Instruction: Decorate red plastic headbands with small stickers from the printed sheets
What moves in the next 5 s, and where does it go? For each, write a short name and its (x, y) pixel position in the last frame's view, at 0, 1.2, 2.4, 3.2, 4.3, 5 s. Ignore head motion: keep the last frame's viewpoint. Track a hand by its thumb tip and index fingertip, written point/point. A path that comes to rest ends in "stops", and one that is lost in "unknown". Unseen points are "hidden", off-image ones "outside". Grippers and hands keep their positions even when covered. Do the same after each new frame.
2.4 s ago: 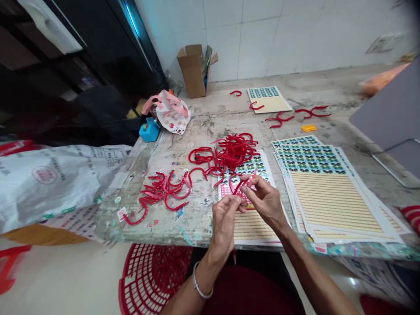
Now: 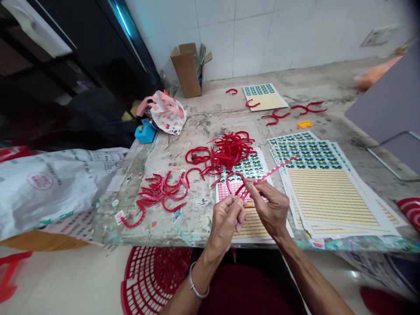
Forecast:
red plastic headband: (240, 188) (243, 193) (242, 193) (240, 189) (237, 191) (249, 191)
pink dotted sticker strip: (268, 174) (260, 177) (261, 179) (244, 182) (237, 184) (249, 191)
left hand: (243, 199)/(245, 207) (247, 204)/(251, 211) (246, 204)/(248, 214) (246, 208)/(246, 216) (241, 201)/(242, 201) (247, 212)/(253, 220)
right hand: (250, 189)/(247, 192) (251, 190)/(250, 191) (248, 198)/(247, 195) (247, 199)/(246, 186) (243, 208)/(242, 198) (245, 208)/(245, 205)

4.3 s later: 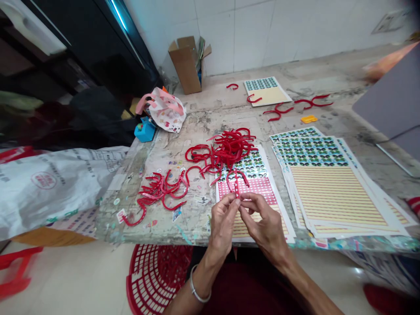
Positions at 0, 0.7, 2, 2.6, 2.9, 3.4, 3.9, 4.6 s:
red plastic headband: (236, 191) (248, 190) (215, 202) (177, 208) stops
red plastic headband: (235, 171) (235, 171) (235, 172) (237, 170) (242, 172) (247, 173) (244, 182) (217, 181)
pink dotted sticker strip: (236, 184) (248, 191) hidden hidden hidden hidden hidden hidden
left hand: (240, 200)/(242, 201) (246, 212)/(253, 221) (214, 216)/(219, 216) (221, 200)/(226, 198) (240, 194)/(246, 197) (242, 204)/(249, 210) (227, 193)/(233, 197) (215, 204)/(217, 203)
right hand: (242, 208)/(241, 198) (244, 208)/(244, 205) (247, 188)/(245, 195) (237, 181)/(240, 189) (245, 184)/(244, 192) (247, 184)/(247, 183) (255, 187)/(251, 182) (244, 206)/(243, 207)

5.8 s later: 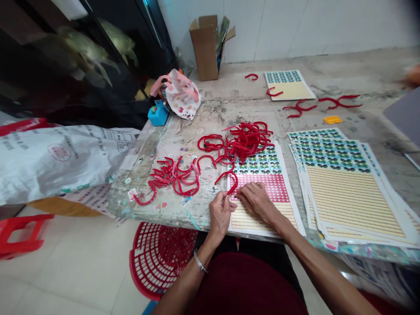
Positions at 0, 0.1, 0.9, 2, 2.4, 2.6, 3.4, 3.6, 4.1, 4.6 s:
red plastic headband: (232, 175) (232, 175) (234, 174) (240, 152) (251, 165) (244, 167) (247, 177) stops
pink dotted sticker strip: hidden hidden (287, 186) (243, 175) (253, 185) (254, 185) (263, 174) (261, 176) (258, 178) (270, 178)
left hand: (230, 195)/(232, 195) (230, 195)/(232, 195) (231, 197)/(233, 195) (235, 178)/(239, 177) (246, 187)/(249, 187) (242, 189)/(244, 189) (249, 192)/(252, 194) (248, 192)/(252, 195) (249, 193)/(252, 194) (247, 190)/(252, 197)
right hand: (240, 196)/(240, 196) (239, 195)/(239, 196) (292, 162)/(292, 165) (257, 192)/(262, 188) (262, 184)/(255, 185) (262, 182)/(261, 183) (255, 182)/(255, 184) (254, 182)/(254, 184) (251, 184)/(251, 183) (256, 183)/(252, 182)

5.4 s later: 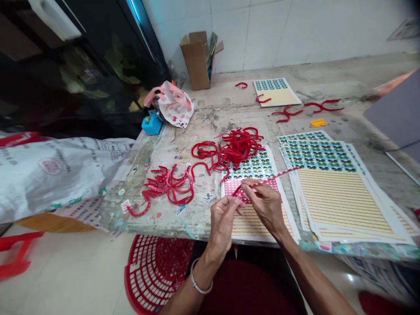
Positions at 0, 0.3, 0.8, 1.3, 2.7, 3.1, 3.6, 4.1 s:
red plastic headband: (238, 188) (239, 190) (241, 190) (241, 188) (246, 188) (246, 190) (246, 196) (230, 195)
pink dotted sticker strip: (272, 178) (253, 179) (262, 174) (252, 174) (249, 186) (248, 189) (247, 199) (235, 199)
left hand: (238, 199)/(244, 205) (239, 202)/(245, 208) (245, 198)/(249, 205) (246, 202)/(248, 208) (243, 204)/(248, 209) (242, 211)/(248, 207) (244, 210)/(250, 208) (229, 208)/(232, 211)
right hand: (246, 188)/(242, 188) (249, 185)/(245, 186) (243, 194)/(239, 192) (246, 186)/(242, 184) (245, 198)/(242, 183) (245, 203)/(244, 182) (245, 203)/(244, 191) (238, 188)/(231, 184)

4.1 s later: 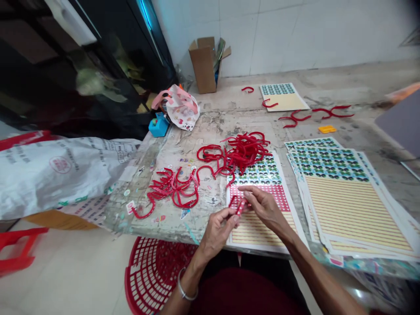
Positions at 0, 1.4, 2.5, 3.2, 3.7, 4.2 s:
red plastic headband: (238, 201) (193, 212) stops
red plastic headband: hidden (250, 178) (261, 171) (233, 186) stops
pink dotted sticker strip: hidden (245, 196) (252, 194) (248, 195) (251, 191) (249, 188)
left hand: (235, 215)/(239, 218) (232, 184)/(239, 187) (238, 196)/(248, 200) (230, 207)/(232, 208) stops
right hand: (244, 195)/(237, 189) (258, 200)/(254, 193) (269, 195)/(266, 192) (257, 205)/(257, 207) (242, 206)/(239, 206) (237, 208)/(237, 207)

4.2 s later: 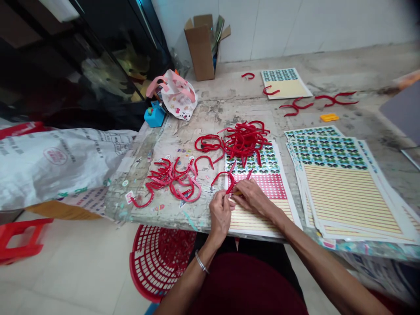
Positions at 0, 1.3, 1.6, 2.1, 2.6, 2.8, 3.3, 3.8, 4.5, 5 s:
red plastic headband: (229, 175) (243, 162) (236, 155) (242, 163) (243, 169) (244, 171) (245, 173) (245, 174) stops
pink dotted sticker strip: (247, 177) (247, 181) (249, 178) (252, 178) (259, 166) (258, 170) stops
small yellow utility knife: hidden (261, 178) (266, 189) (258, 202) stops
left hand: (229, 195)/(231, 194) (238, 181)/(244, 182) (234, 174)/(238, 176) (240, 181)/(243, 182) (244, 189)/(249, 193) (246, 190)/(250, 193) (248, 191)/(251, 193) stops
right hand: (235, 196)/(236, 195) (253, 184)/(258, 179) (252, 194)/(259, 191) (263, 181)/(262, 182) (254, 177)/(258, 179) stops

